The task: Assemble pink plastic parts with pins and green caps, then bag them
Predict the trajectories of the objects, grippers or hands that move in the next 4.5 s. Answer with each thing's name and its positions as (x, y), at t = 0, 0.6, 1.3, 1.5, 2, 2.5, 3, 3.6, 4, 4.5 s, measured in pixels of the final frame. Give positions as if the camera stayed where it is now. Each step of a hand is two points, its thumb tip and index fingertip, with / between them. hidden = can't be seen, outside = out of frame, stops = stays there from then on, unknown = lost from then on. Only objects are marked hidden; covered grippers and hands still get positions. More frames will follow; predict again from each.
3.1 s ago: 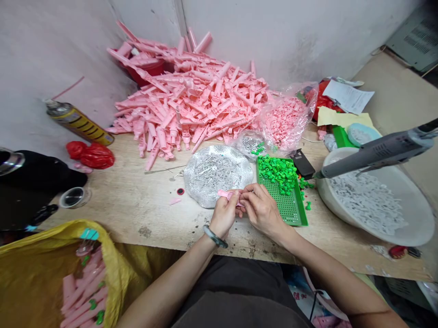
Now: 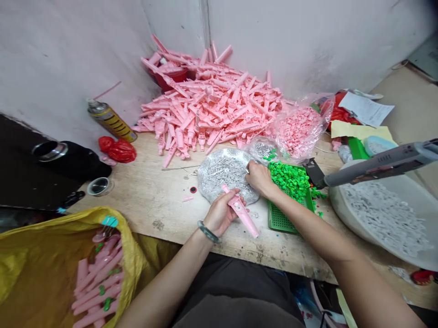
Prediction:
pink plastic shell half: (241, 211) (243, 217) (232, 204) (233, 199) (239, 204) (239, 201) (253, 213) (247, 195) (245, 194) (241, 193)
pink plastic cover half: hidden hidden hidden hidden hidden (205, 134) (251, 202) (247, 192) (245, 192) (241, 190)
left hand: (237, 193)/(239, 191) (249, 206)/(249, 192) (227, 193)/(224, 187) (226, 190)/(222, 185) (233, 194)/(231, 187) (234, 192)/(231, 186) (252, 197)/(251, 189) (246, 190)/(241, 183) (241, 188)/(241, 182) (246, 185)/(242, 183)
right hand: (251, 173)/(249, 167) (244, 199)/(242, 199) (199, 138)/(203, 129) (215, 139)/(216, 132) (213, 141)/(212, 135) (212, 138)/(218, 136) (257, 198)/(249, 183) (251, 198)/(247, 184) (250, 198)/(246, 186) (247, 200)/(242, 189)

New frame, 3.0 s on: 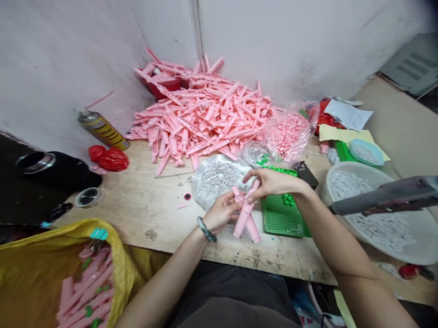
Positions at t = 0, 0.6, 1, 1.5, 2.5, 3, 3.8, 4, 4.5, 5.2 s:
pink plastic shell half: (248, 219) (242, 201) (241, 200) (236, 198) (230, 190) (236, 194) (236, 189) (237, 192) (248, 206) (242, 204)
pink plastic cover half: (246, 208) (242, 197) (240, 197) (236, 196) (231, 188) (236, 191) (236, 186) (237, 190) (249, 204) (244, 203)
left hand: (247, 202)/(246, 194) (241, 195)/(236, 188) (236, 194)/(236, 187) (241, 191)/(237, 189) (225, 182)/(223, 183) (236, 188)/(227, 185) (237, 184)/(224, 180) (236, 186)/(224, 183) (245, 198)/(237, 190) (241, 190)/(248, 190)
right hand: (251, 203)/(244, 189) (246, 203)/(242, 189) (245, 203)/(241, 191) (242, 206)/(237, 194) (284, 140)/(284, 139) (285, 148)/(284, 145) (263, 196)/(258, 191) (261, 202)/(259, 195) (272, 239)/(260, 204) (269, 198)/(267, 193)

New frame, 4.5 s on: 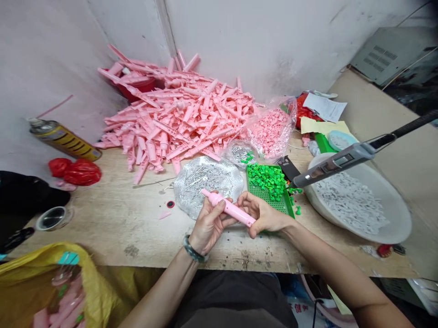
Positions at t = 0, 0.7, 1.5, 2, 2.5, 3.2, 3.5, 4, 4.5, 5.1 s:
pink plastic shell half: (230, 210) (225, 208) (225, 200) (224, 209) (234, 212) (258, 225) (263, 226) stops
pink plastic cover half: (231, 208) (227, 207) (226, 198) (225, 208) (235, 211) (259, 226) (264, 226) stops
small green cap: hidden (249, 196) (238, 216) (226, 199) (244, 207) hidden hidden hidden hidden hidden
gray electric screwdriver: (334, 165) (334, 165) (334, 165) (334, 165) (334, 165) (341, 203) (342, 205) (340, 206) (373, 228) (340, 207)
left hand: (225, 201)/(219, 194) (222, 193)/(230, 192) (230, 205)/(225, 198) (217, 184)/(226, 191) (233, 197)/(238, 199) (265, 207)/(269, 213) (269, 205)/(274, 215) (263, 202)/(275, 215) (260, 204)/(269, 213) (261, 203)/(270, 214)
right hand: (254, 242)/(242, 206) (252, 198)/(251, 193) (235, 210)/(234, 208) (229, 244)/(231, 197) unknown

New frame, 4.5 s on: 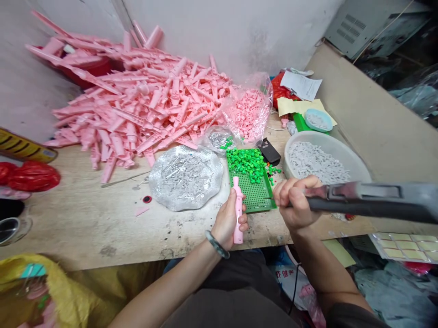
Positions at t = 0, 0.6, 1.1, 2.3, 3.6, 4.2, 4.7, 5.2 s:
gray electric screwdriver: (328, 197) (309, 182) (306, 181) hidden (316, 147) (300, 143) stops
pink plastic shell half: hidden hidden hidden hidden hidden hidden (200, 182) (207, 200)
right hand: (290, 186)/(297, 194) (278, 179)/(283, 184) (276, 179)/(281, 184) unknown

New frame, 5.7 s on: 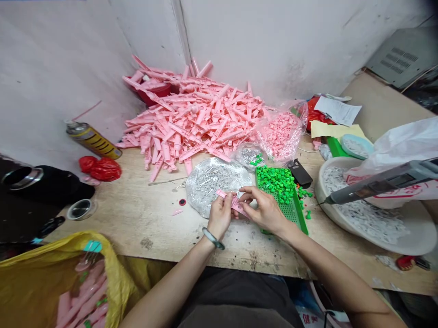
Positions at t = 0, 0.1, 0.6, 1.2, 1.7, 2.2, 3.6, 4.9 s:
pink plastic shell half: (235, 202) (235, 202) (231, 203) (226, 201) (231, 206) (225, 200) (236, 217) (230, 222)
left hand: (234, 193)/(236, 195) (236, 194)/(238, 196) (232, 193)/(234, 199) (230, 193)/(231, 196) (225, 195)/(227, 197) (225, 192)/(227, 193) (232, 210)/(231, 196) (235, 210)/(234, 196)
right hand: (245, 204)/(238, 193) (246, 205)/(239, 193) (238, 202)/(232, 195) (237, 202)/(234, 204) (236, 178)/(231, 176) (230, 198)/(229, 199) (239, 179)/(236, 175) (232, 204)/(229, 208)

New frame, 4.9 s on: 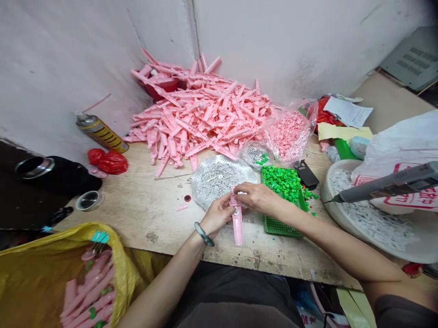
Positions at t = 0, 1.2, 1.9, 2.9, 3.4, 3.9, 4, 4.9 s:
pink plastic shell half: (237, 220) (240, 190) (236, 196) (235, 196) (228, 187) (235, 189) (236, 189) (231, 193)
pink plastic cover half: hidden (241, 185) (236, 193) (235, 194) (229, 184) (235, 187) (236, 187) (231, 191)
left hand: (242, 208)/(241, 194) (250, 193)/(243, 187) (233, 194)/(233, 190) (231, 186)/(227, 185) (217, 177)/(219, 179) (235, 185)/(229, 184) (235, 185)/(228, 184) (239, 191)/(221, 184)
right hand: (239, 202)/(236, 205) (244, 188)/(241, 181) (241, 201)/(238, 189) (239, 204)/(238, 198) (286, 146)/(284, 145) (286, 150)/(285, 149) (287, 147)/(287, 146) (261, 203)/(256, 193)

